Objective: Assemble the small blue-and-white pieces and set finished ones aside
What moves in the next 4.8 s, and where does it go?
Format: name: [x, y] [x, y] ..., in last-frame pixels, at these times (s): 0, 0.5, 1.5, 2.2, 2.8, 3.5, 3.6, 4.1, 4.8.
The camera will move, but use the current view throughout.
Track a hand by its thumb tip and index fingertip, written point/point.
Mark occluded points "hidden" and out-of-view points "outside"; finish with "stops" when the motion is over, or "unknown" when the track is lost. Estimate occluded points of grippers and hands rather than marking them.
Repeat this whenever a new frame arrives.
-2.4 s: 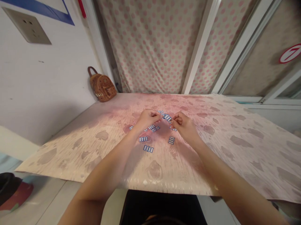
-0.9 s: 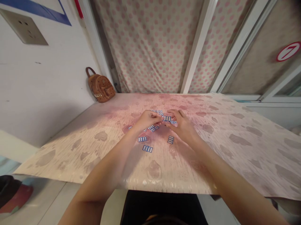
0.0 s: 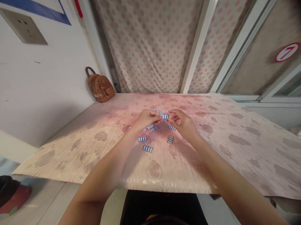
right hand: [171, 119]/[169, 113] [173, 128]/[174, 127] [174, 119]/[175, 123] [173, 121]/[172, 123] [172, 121]/[172, 123] [170, 122]/[166, 117] [169, 122]/[166, 116] [177, 123]/[174, 120] [179, 117]/[176, 117]

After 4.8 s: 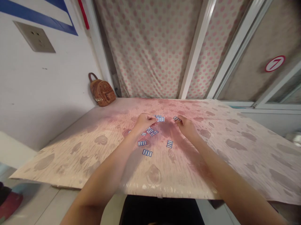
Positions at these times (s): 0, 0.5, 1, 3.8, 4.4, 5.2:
left hand: [157, 120]/[158, 122] [159, 122]/[160, 125] [162, 124]/[164, 126] [151, 115]/[152, 117] [161, 120]/[162, 123] [162, 120]/[163, 123]
right hand: [178, 122]/[174, 122] [169, 124]/[169, 128] [168, 126]/[172, 132] [163, 118]/[161, 116] [169, 120]/[171, 121] [168, 121]/[169, 123]

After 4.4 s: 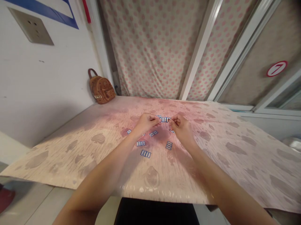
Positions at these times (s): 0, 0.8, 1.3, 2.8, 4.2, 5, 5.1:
blue-and-white striped piece assembly: [165, 119] [166, 120] [165, 120] [161, 120] [156, 121] stops
left hand: [161, 120]/[162, 123] [163, 121]/[163, 124] [162, 120]/[163, 123] [159, 120]/[158, 121] [147, 118]/[149, 119] [146, 119]/[148, 120] [146, 122]/[147, 122]
right hand: [170, 121]/[171, 122] [168, 121]/[170, 123] [172, 119]/[171, 119] [165, 120]/[166, 122] [160, 122]/[163, 122] unknown

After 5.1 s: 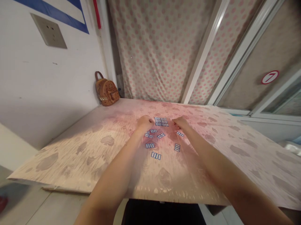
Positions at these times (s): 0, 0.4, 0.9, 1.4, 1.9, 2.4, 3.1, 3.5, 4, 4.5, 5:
blue-and-white striped piece: [153, 131] [156, 130] [159, 128] [171, 124] [181, 122] [171, 136] [161, 137] [162, 135] [173, 125] [177, 124] [177, 123]
blue-and-white striped piece: [149, 136] [149, 136] [149, 136] [149, 136] [149, 136] [149, 136] [150, 137] [155, 129] [167, 123] [172, 122] [172, 123]
left hand: [153, 124]/[153, 125] [154, 133]/[152, 130] [159, 129]/[158, 127] [169, 125]/[166, 128] [160, 138]/[159, 135] [143, 127]/[145, 127] [149, 139]/[150, 136] [155, 131]/[153, 130] [167, 126]/[165, 125] [176, 125]/[172, 125] [173, 124]/[171, 125]
right hand: [171, 119]/[174, 121] [183, 118]/[183, 121] [181, 125]/[178, 127] [174, 128]/[174, 130] [183, 122]/[183, 126] [173, 135]/[174, 134] [164, 137]/[163, 137] [167, 136]/[164, 135] [177, 126]/[177, 127] [179, 125]/[181, 127] [180, 124]/[180, 126]

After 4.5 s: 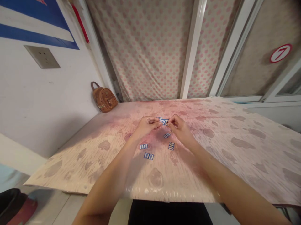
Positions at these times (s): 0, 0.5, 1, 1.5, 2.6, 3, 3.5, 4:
blue-and-white striped piece: [149, 156] [149, 156] [149, 156] [149, 156] [149, 156] [149, 156] [148, 157] [158, 131]
blue-and-white striped piece: [165, 122] [165, 121] [166, 121] [166, 122] [152, 111] [148, 110] [143, 108] [151, 114]
blue-and-white striped piece: [161, 121] [161, 121] [161, 121] [161, 122] [148, 112] [144, 111] [140, 110] [147, 115]
left hand: [164, 124]/[162, 123] [162, 122]/[161, 124] [161, 122]/[161, 124] [161, 122]/[160, 124] [148, 113]/[147, 114] [143, 111]/[144, 112] [138, 110]/[139, 111] [146, 115]/[146, 116]
right hand: [168, 123]/[170, 124] [169, 122]/[169, 124] [166, 124]/[168, 119] [166, 125]/[163, 121] [175, 127]/[175, 128] [149, 150]/[150, 150] [150, 158]/[153, 155] [158, 134]/[157, 137]

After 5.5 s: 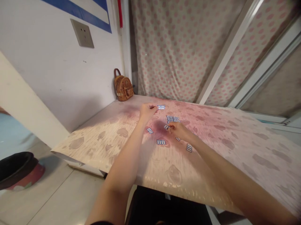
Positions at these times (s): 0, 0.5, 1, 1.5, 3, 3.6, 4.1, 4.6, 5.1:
blue-and-white striped piece: [189, 148] [189, 148] [189, 148] [189, 148] [189, 148] [190, 146] [193, 127] [193, 124] [190, 145]
blue-and-white striped piece: [163, 108] [163, 107] [165, 107] [165, 107] [173, 116] [173, 116] [185, 121] [187, 123] [182, 120]
blue-and-white striped piece: [159, 108] [160, 107] [161, 107] [161, 107] [169, 115] [170, 115] [181, 121] [184, 123] [178, 119]
blue-and-white striped piece: [166, 127] [168, 130] [169, 134] stops
blue-and-white striped piece: [150, 131] [150, 131] [150, 135] [148, 133] [174, 142] stops
left hand: [158, 107]/[159, 109] [158, 107]/[159, 108] [159, 107]/[160, 108] [159, 107]/[160, 109] [168, 115]/[168, 116] [169, 115]/[169, 116] [180, 120]/[179, 122] [187, 124]/[186, 125] [176, 118]/[176, 120]
right hand: [170, 130]/[169, 132] [151, 133]/[153, 131] [169, 131]/[167, 131] [150, 136]/[151, 135] [195, 137]/[191, 140] [191, 150]/[189, 145] [197, 127]/[193, 127] [198, 124]/[199, 127] [194, 137]/[193, 138]

